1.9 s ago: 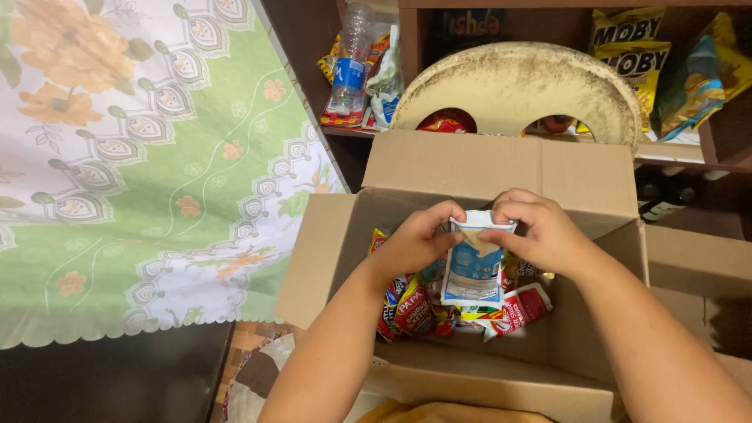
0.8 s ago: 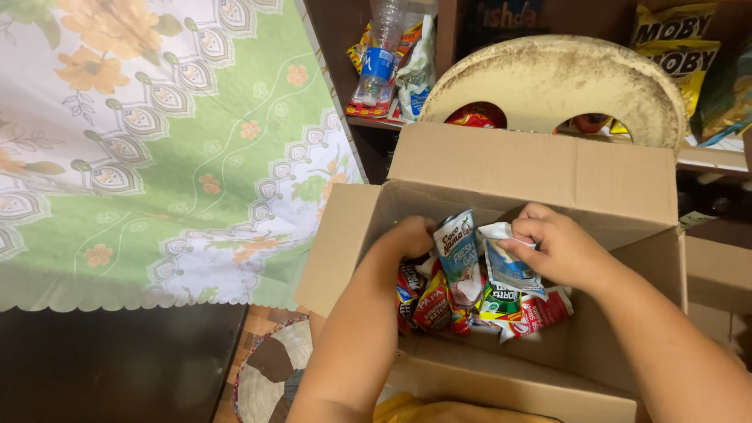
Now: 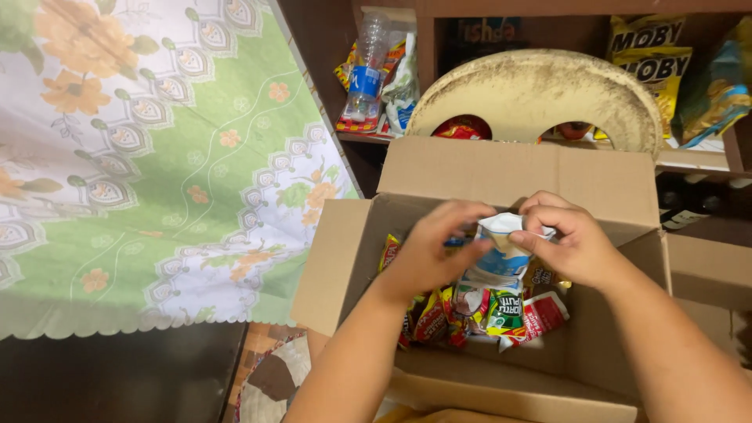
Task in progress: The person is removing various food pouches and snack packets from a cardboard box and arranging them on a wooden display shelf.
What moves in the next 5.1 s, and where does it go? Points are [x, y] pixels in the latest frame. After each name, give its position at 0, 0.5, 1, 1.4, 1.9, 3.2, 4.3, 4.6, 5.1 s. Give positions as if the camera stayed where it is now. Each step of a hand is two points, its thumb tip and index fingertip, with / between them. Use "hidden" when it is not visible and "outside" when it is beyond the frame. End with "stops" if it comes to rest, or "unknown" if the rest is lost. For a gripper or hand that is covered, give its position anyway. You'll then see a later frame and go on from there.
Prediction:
Best Foods mayo pouch: [499, 254] [497, 259] [504, 287] [495, 230] [503, 219] [509, 202] [508, 239] [507, 242] [514, 253]
left hand: [485, 240]/[482, 214] [488, 253]/[488, 243] [508, 262]/[486, 249] [464, 207]/[455, 216] [448, 193]/[451, 193] [433, 192]/[439, 197] [473, 219]/[493, 211] [472, 219]/[491, 209] [479, 222]/[498, 218]
right hand: [514, 239]/[536, 244] [516, 254]/[512, 246] [511, 245]/[521, 245] [535, 226]/[530, 185] [535, 218]/[531, 202] [579, 196]/[574, 208] [553, 206]/[543, 202] [531, 220]/[532, 220] [538, 214]/[535, 204]

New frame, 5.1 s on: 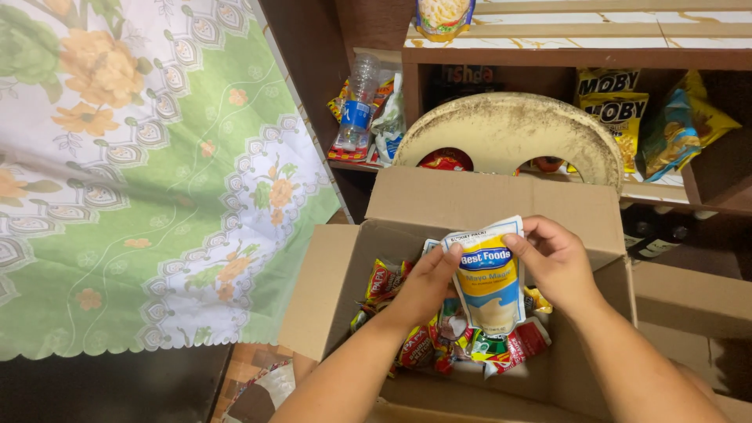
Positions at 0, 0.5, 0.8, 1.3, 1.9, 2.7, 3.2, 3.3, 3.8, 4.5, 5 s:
Best Foods mayo pouch: [488, 277] [477, 262] [478, 263] [463, 258] [487, 254] [485, 242] [492, 233] [498, 228] [576, 99] outside outside
left hand: [455, 248]/[474, 245] [446, 238]/[450, 234] [445, 233]/[449, 231] [427, 222]/[431, 218] [451, 237]/[456, 235] [449, 231]/[451, 228] [453, 226]/[454, 224] [457, 212]/[458, 212] [509, 103]/[510, 101] outside outside
right hand: [508, 241]/[506, 232] [509, 236]/[507, 236] [509, 234]/[510, 235] [497, 243]/[495, 240] [518, 231]/[519, 228] [519, 231]/[515, 228] [518, 236]/[515, 225] [522, 230]/[518, 224] [600, 121]/[590, 117] outside outside

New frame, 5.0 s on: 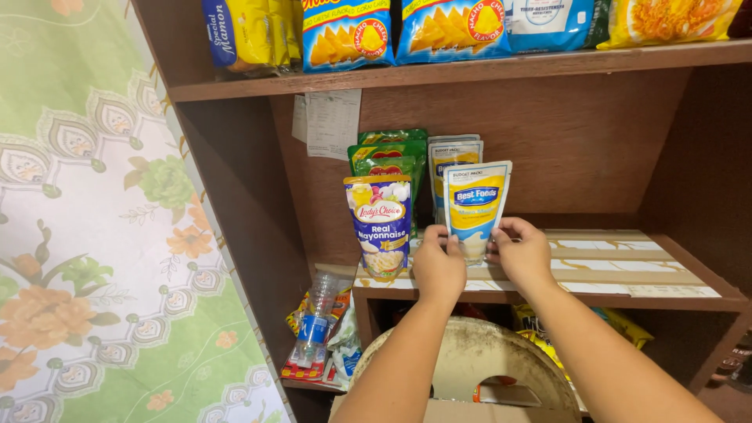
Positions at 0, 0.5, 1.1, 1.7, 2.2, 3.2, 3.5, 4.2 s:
Best Foods mayo pouch: [475, 209] [467, 200] [462, 195] [464, 197] stops
left hand: [456, 239]/[448, 233] [454, 239]/[440, 223] [460, 240]/[437, 216] [461, 241]/[438, 216] [460, 241]/[439, 216] [465, 293]/[454, 265] [454, 369]/[463, 339] outside
right hand: [495, 230]/[491, 228] [487, 219]/[484, 217] [482, 230]/[479, 215] [482, 232]/[480, 220] [484, 233]/[480, 222] [493, 270]/[499, 273] [507, 323]/[505, 320] outside

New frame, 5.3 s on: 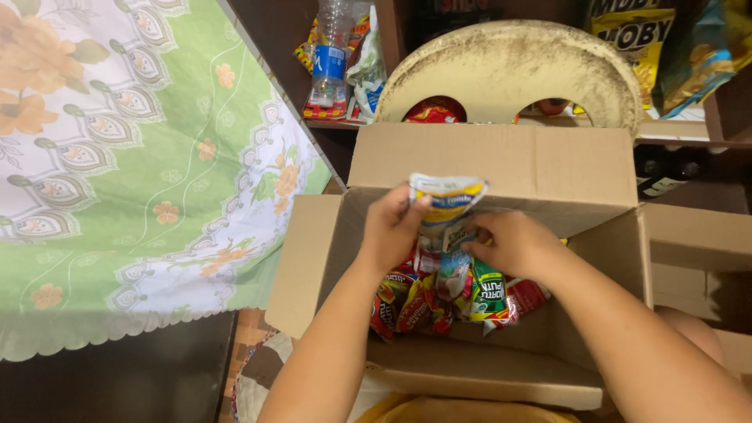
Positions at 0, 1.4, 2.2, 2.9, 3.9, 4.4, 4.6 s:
Best Foods mayo pouch: [445, 211] [494, 175] [483, 180] [483, 189] [480, 187] [482, 190] [489, 192]
left hand: [430, 202]/[435, 193] [478, 203]/[476, 170] [468, 202]/[475, 174] [468, 204]/[481, 180] [480, 208]/[485, 195] [464, 202]/[461, 199] [479, 223]/[486, 205]
right hand: [469, 249]/[477, 239] [492, 205]/[502, 165] [514, 204]/[511, 182] [520, 195]/[521, 183] [523, 203]/[514, 191] [495, 223]/[500, 206] [504, 216]/[512, 204]

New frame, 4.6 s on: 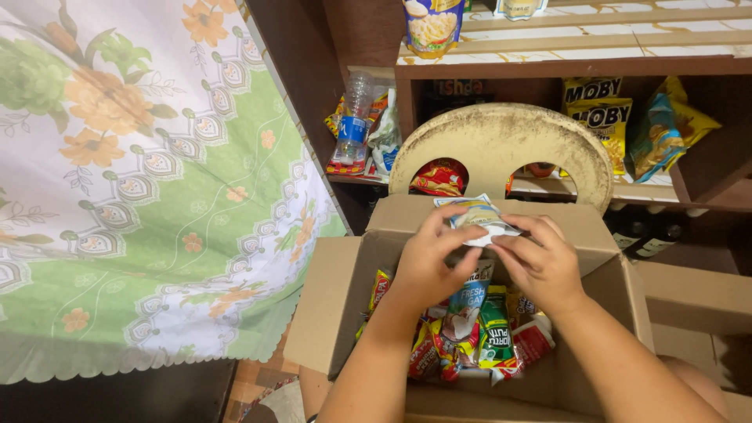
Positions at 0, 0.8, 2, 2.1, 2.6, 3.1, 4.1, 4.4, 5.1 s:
Best Foods mayo pouch: [477, 220] [472, 218] [474, 229] [473, 228] [485, 239] [487, 239] [498, 246] [480, 226] [521, 69]
left hand: [472, 251]/[476, 236] [471, 244]/[473, 237] [456, 225]/[457, 223] [452, 224]/[466, 223] [462, 231]/[478, 231] [465, 229]/[483, 230] [479, 238]/[494, 241] [459, 226]/[477, 224] [502, 52]/[501, 51]
right hand: [491, 248]/[497, 238] [503, 244]/[504, 234] [486, 255]/[477, 235] [487, 254]/[478, 234] [514, 231]/[504, 231] [523, 229]/[517, 231] [564, 206]/[559, 192] [515, 244]/[509, 235] [580, 67]/[575, 66]

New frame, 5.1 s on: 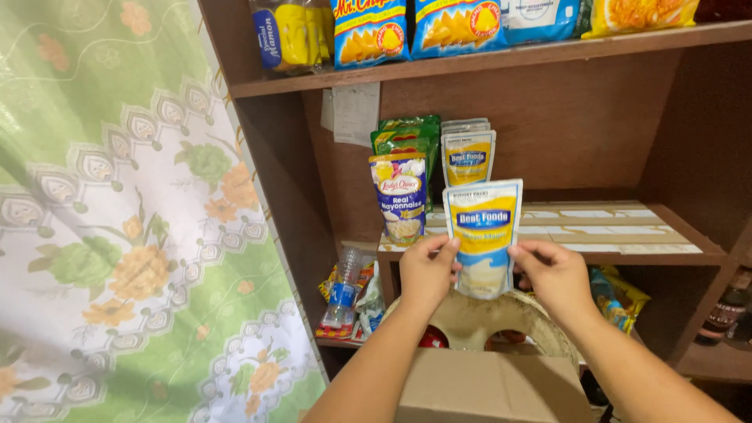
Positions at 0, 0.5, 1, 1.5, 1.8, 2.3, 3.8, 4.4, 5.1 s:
Best Foods mayo pouch: [483, 239] [478, 193] [476, 186] [472, 184] [471, 185] [472, 188] [472, 188] hidden hidden
Coco Mama coconut milk pouch: outside outside outside outside outside outside outside outside [432, 400]
left hand: [458, 241]/[457, 238] [451, 191]/[449, 189] [449, 207]/[446, 197] [448, 208]/[436, 183] [448, 209]/[439, 183] [448, 212]/[443, 193] [434, 394]/[441, 392] outside [407, 385]/[414, 371]
right hand: [514, 252]/[511, 250] [494, 193]/[493, 194] [491, 200]/[488, 197] [488, 200]/[484, 195] [486, 201]/[482, 194] [492, 200]/[497, 182] [491, 385]/[486, 381] outside outside/[460, 386]

